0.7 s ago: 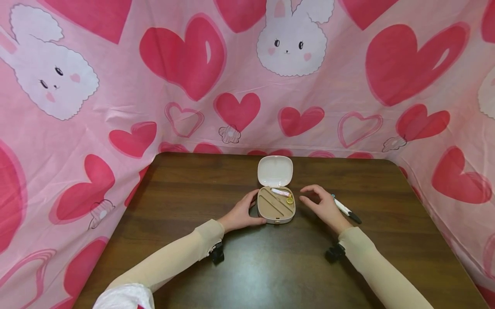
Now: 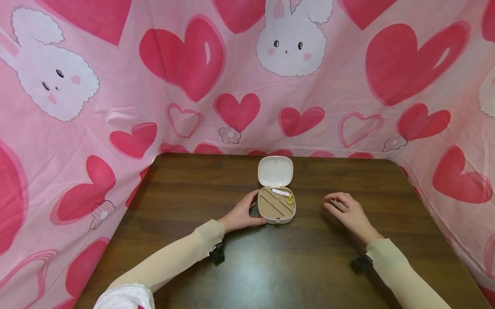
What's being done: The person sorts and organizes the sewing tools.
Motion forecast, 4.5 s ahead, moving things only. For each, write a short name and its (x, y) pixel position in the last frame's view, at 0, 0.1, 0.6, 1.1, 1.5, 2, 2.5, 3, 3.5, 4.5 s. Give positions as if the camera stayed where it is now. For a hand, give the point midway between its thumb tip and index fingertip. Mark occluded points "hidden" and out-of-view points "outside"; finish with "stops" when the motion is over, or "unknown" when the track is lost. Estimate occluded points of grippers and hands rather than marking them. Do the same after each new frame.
white and black thread snips: (343, 208) (343, 208) (343, 208) (344, 210) (345, 210) (346, 210) (344, 212) (342, 211) (336, 207) (316, 203)
right hand: (327, 204) (330, 204) (343, 205) (350, 211) (350, 214) (351, 215) (349, 216) (345, 214) (338, 211) (320, 205)

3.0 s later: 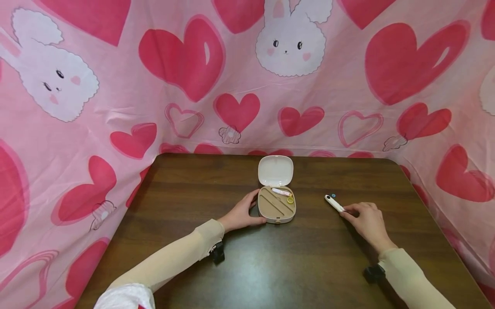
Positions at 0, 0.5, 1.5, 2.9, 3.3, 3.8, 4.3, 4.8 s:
white and black thread snips: (342, 210) (336, 207) (317, 202) (292, 200) (285, 201) (280, 200) stops
right hand: (345, 214) (338, 210) (320, 205) (293, 204) (286, 204) (282, 204) stops

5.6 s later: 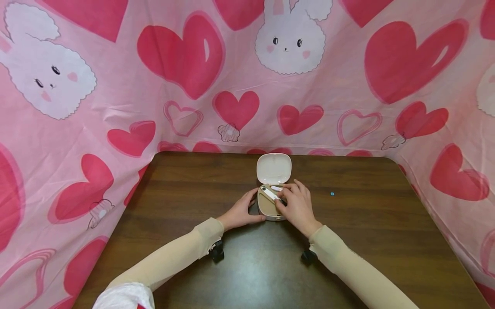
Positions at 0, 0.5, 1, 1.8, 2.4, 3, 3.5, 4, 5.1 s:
right hand: (278, 201) (277, 202) (281, 197) (319, 197) (337, 193) stops

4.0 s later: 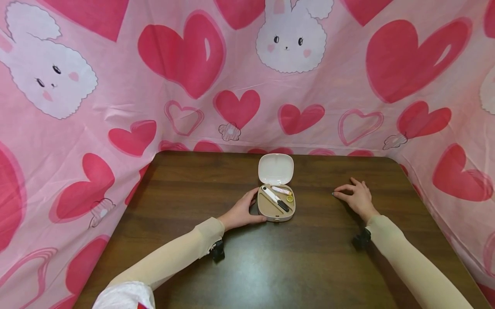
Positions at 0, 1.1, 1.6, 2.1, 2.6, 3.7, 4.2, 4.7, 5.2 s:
small blue needle threader: (333, 194) (333, 194) (334, 194) (335, 195) (336, 197) (329, 197) (323, 197) (316, 198) (305, 199)
right hand: (337, 194) (337, 194) (338, 196) (339, 197) (340, 198) (333, 198) (328, 198) (319, 199) (308, 201)

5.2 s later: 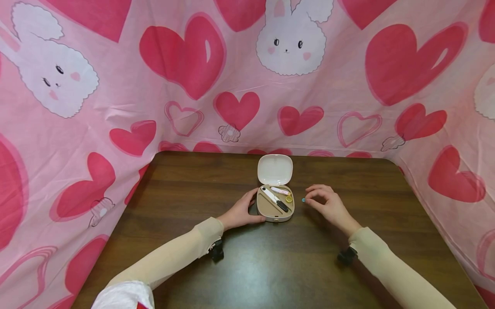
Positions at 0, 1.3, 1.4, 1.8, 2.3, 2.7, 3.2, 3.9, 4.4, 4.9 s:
small blue needle threader: (304, 200) (275, 211) (274, 211) (270, 209) stops
right hand: (307, 202) (277, 213) (276, 213) (273, 210) (272, 210) (272, 208) (282, 197) (303, 172) (304, 163) (295, 158)

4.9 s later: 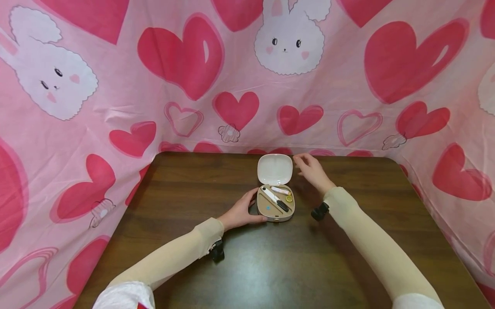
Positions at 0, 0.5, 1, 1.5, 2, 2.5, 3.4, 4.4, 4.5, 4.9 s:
right hand: (295, 157) (284, 155) (285, 156) (284, 159) (284, 162) (285, 171) (284, 187) (283, 201) (283, 202) (283, 205)

